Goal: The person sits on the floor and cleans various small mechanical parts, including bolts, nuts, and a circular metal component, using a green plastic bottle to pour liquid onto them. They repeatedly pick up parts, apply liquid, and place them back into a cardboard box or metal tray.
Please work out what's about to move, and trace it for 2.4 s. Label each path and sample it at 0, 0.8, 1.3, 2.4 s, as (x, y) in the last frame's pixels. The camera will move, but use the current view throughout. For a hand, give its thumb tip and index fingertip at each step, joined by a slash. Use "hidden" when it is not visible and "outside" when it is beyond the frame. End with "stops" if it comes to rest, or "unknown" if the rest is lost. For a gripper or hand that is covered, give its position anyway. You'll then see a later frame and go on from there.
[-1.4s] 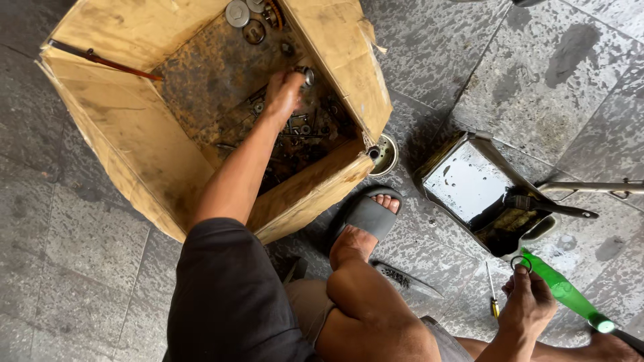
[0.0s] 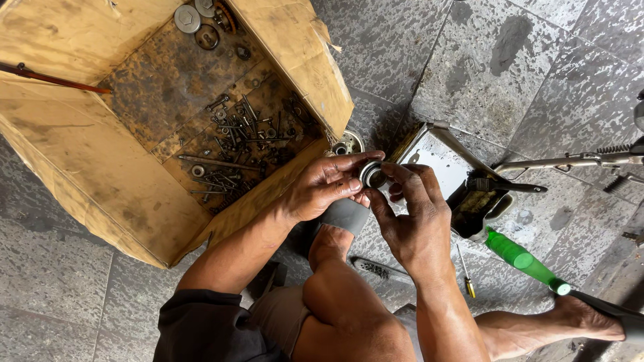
round silver metal cap: (371, 173) (379, 181) (385, 182) (344, 162)
left hand: (359, 184)/(380, 156) (367, 180)/(383, 161) (374, 182)/(388, 159) (333, 176)/(338, 140)
right hand: (364, 193)/(386, 163) (395, 189)/(396, 178) (386, 200)/(396, 183) (425, 215)/(439, 198)

